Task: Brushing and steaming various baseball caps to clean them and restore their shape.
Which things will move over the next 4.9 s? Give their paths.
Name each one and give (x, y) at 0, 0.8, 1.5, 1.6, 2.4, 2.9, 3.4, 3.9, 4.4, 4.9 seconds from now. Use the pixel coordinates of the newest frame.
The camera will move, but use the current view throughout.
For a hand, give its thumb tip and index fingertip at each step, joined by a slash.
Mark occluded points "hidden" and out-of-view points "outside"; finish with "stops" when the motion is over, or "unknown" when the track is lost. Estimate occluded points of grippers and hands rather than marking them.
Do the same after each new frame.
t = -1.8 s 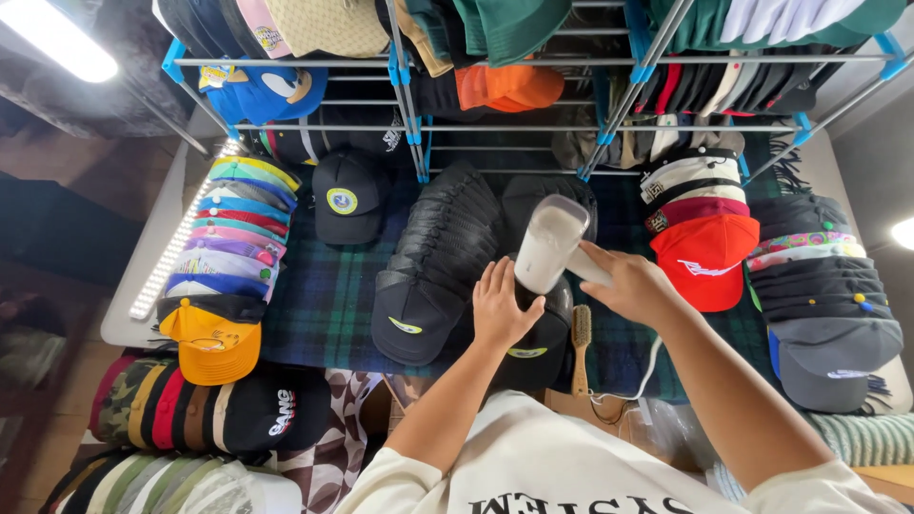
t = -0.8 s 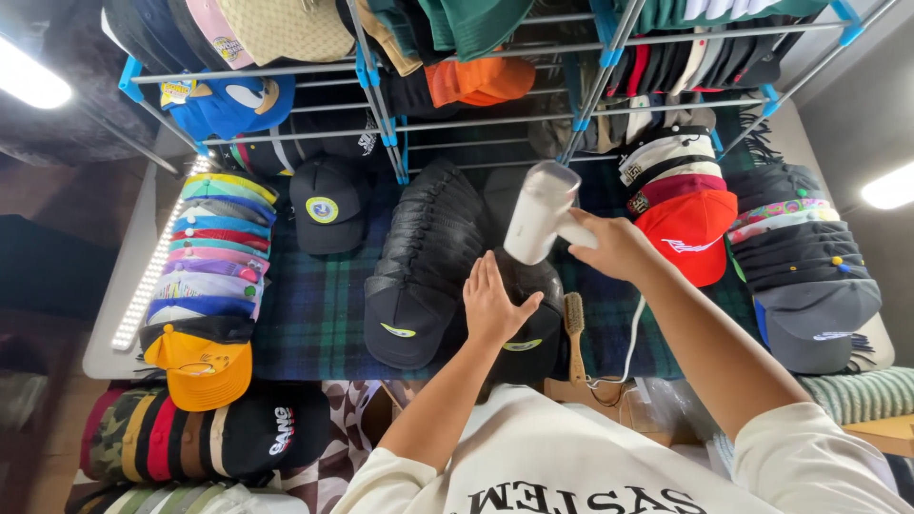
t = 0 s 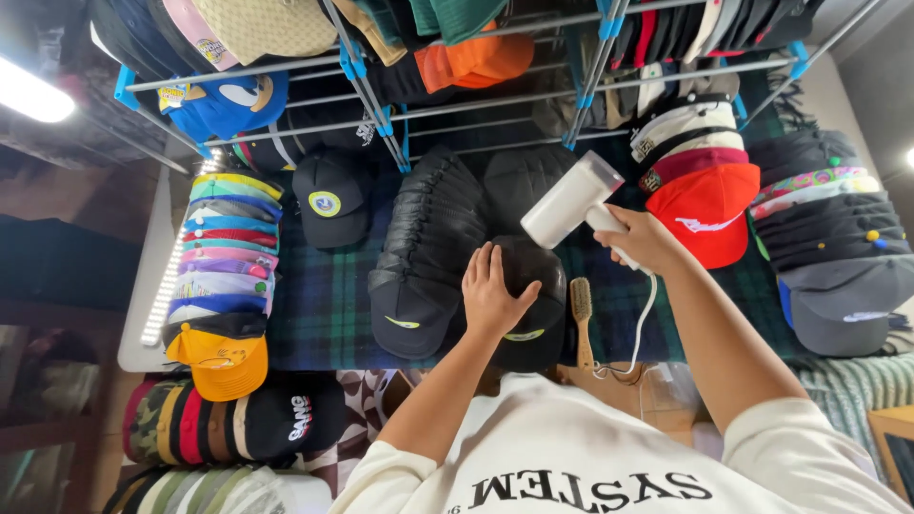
white handheld steamer: (573, 201) (620, 265) (615, 254) (610, 252) (607, 333) (578, 361) (577, 340) (551, 316) (508, 361) (451, 348)
black mesh cap with round yellow logo: (528, 301) (529, 298) (532, 298) (532, 300) (514, 289) (515, 285) (515, 282) (512, 281) (516, 281) (511, 294)
left hand: (537, 284)/(497, 246) (539, 283)/(500, 246) (532, 276)/(506, 247) (531, 276)/(507, 249) (529, 293)/(512, 246) (532, 288)/(517, 243) (503, 268)/(515, 246) stops
right hand: (601, 238)/(606, 209) (643, 298)/(645, 276) (632, 298)/(636, 277) (624, 291)/(633, 274) (592, 373)/(612, 361) (548, 391)/(550, 392) (545, 383)/(553, 381) (528, 360)/(549, 372) (496, 410)/(506, 396) (461, 397)/(470, 368)

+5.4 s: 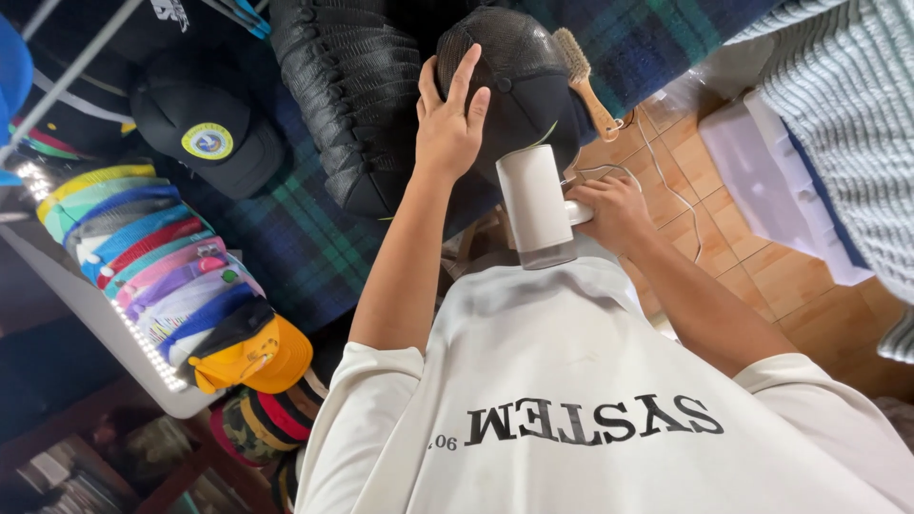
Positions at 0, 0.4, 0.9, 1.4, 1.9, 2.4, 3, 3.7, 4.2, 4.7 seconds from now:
white handheld steamer: (537, 204) (590, 172) (611, 129) (585, 180) (519, 220) (484, 219) (562, 203) (638, 90) (623, 149) (505, 220)
black mesh cap with round yellow logo: (511, 89) (516, 83) (519, 85) (518, 77) (515, 90) (517, 110) (518, 97) (520, 88) (515, 89) (509, 105)
left hand: (483, 89)/(473, 49) (490, 82)/(477, 49) (490, 72)/(477, 50) (487, 70)/(476, 49) (492, 86)/(474, 51) (491, 93)/(473, 53) (489, 96)/(472, 54) (493, 85)/(472, 52) (492, 86)/(472, 50) (483, 95)/(465, 55)
right hand: (575, 225)/(567, 202) (622, 157)/(613, 148) (647, 102)/(628, 94) (627, 148)/(599, 143) (571, 201)/(552, 197) (526, 229)/(512, 214) (593, 218)/(586, 203) (636, 157)/(630, 145) (613, 203)/(615, 202) (532, 255)/(544, 243)

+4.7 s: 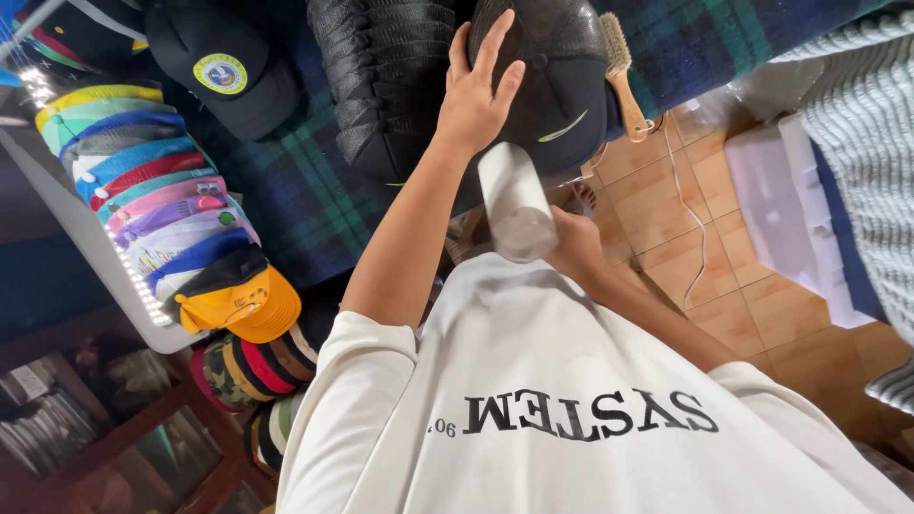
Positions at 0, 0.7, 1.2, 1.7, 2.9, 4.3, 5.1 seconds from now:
white handheld steamer: (517, 203) (598, 191) (680, 66) outside outside (388, 74) (427, 93)
black mesh cap with round yellow logo: (543, 80) (543, 67) (548, 51) (552, 40) (556, 58) (529, 104) (540, 116)
left hand: (518, 65)/(506, 17) (518, 62)/(507, 13) (524, 38)/(502, 5) (520, 31)/(501, 7) (545, 28)/(471, 27) (506, 168)/(485, 144) (489, 157)/(483, 133)
right hand: (538, 243)/(553, 233) (637, 218)/(621, 204) (687, 118)/(688, 123) outside outside (441, 71)/(433, 31) (485, 106)/(476, 66)

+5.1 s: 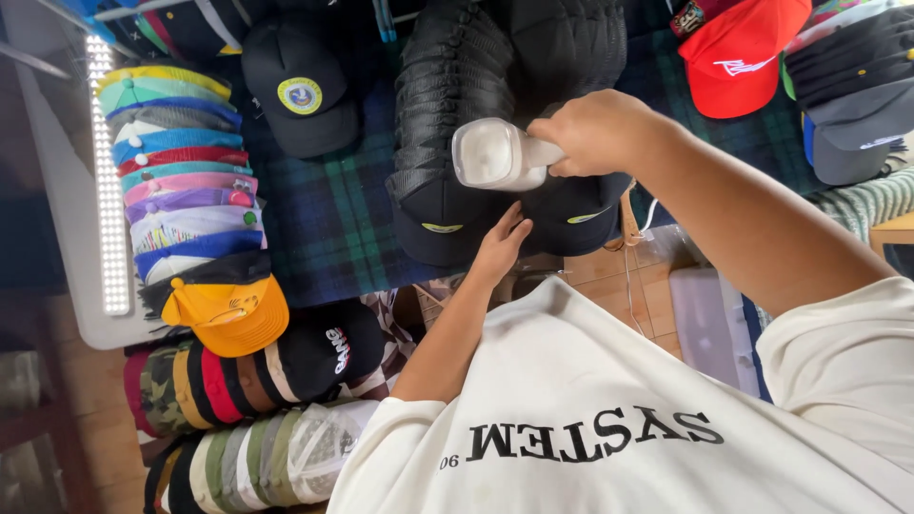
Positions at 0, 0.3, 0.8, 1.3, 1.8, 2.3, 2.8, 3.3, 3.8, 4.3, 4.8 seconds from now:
white handheld steamer: (498, 154) (516, 171) (645, 132) (707, 131) (692, 127) stops
black mesh cap with round yellow logo: (574, 200) (573, 197) (565, 181) (555, 180) (562, 174) (585, 159) (590, 152) (582, 166) (580, 160) (570, 177) (564, 184)
left hand: (527, 221)/(518, 203) (520, 213)/(514, 209) (519, 209)/(512, 208) (511, 210)/(513, 212) (520, 207)/(527, 216) (537, 178)/(521, 172) (560, 141)/(546, 115) (574, 124)/(568, 97) (515, 158)/(513, 139) (512, 184)/(510, 178) (514, 195)/(511, 202)
right hand: (555, 174)/(552, 144) (573, 194)/(563, 160) (667, 191)/(677, 178) (690, 163)/(684, 168) (668, 189)/(684, 187) (631, 167)/(640, 132) (621, 138)/(624, 101) (582, 138)/(587, 98) (629, 124)/(608, 104) (624, 159)/(612, 159) (614, 185)/(603, 190)

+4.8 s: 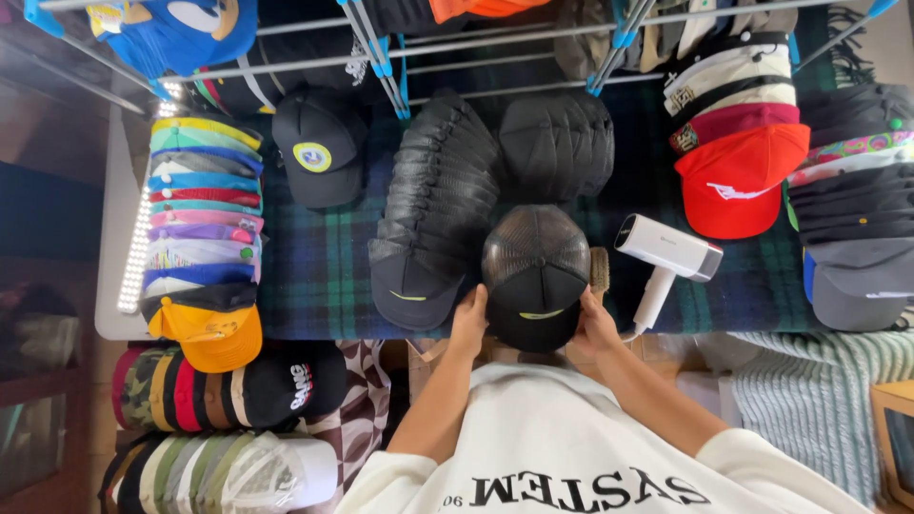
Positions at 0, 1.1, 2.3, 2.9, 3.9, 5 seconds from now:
black mesh cap with round yellow logo: (536, 277) (542, 266) (717, 246) (701, 244) (555, 327) (534, 304)
left hand: (482, 280)/(485, 283) (486, 291)/(493, 294) (612, 281)/(614, 249) (604, 277)/(589, 236) (496, 291)/(502, 293) (490, 266)/(477, 247)
right hand: (585, 288)/(574, 291) (595, 291)/(583, 291) (854, 175)/(809, 157) (868, 191)/(787, 209) (595, 267)/(588, 260) (573, 263)/(579, 233)

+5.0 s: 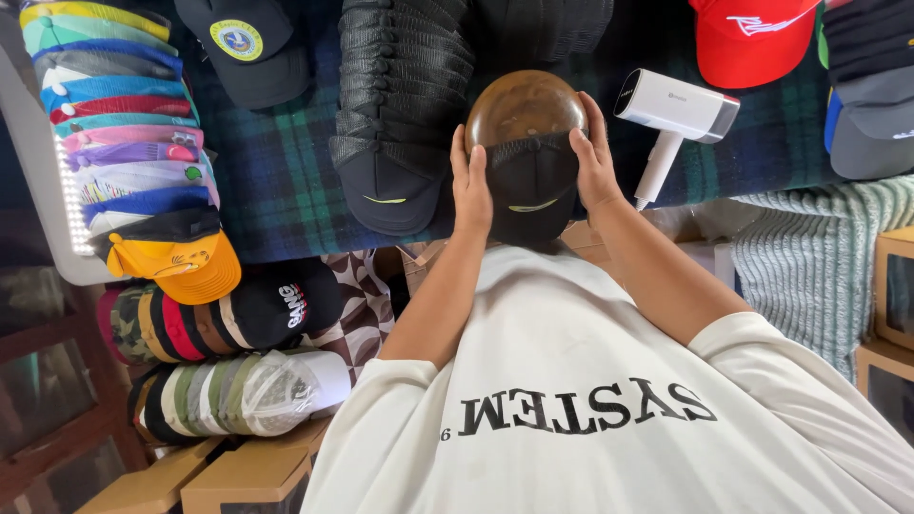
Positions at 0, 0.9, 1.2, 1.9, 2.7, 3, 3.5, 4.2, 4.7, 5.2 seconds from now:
black mesh cap with round yellow logo: (531, 186) (531, 180) (530, 177) (538, 197) (642, 232) (646, 138) (691, 95) (651, 108) (543, 99) (256, 80)
left hand: (477, 147)/(459, 127) (460, 115)/(475, 95) (459, 110)/(478, 88) (454, 124)/(468, 119) (480, 127)/(534, 139) (492, 96)/(558, 89) (586, 107)/(638, 99) (548, 126)/(596, 107) (494, 183)/(489, 158) (250, 172)/(232, 154)
right hand: (574, 130)/(579, 93) (589, 92)/(564, 83) (584, 79)/(559, 87) (588, 112)/(579, 119) (772, 101)/(695, 105) (747, 93)/(712, 95) (758, 62)/(730, 70) (733, 72)/(673, 78) (638, 42)/(574, 51) (353, 99)/(345, 87)

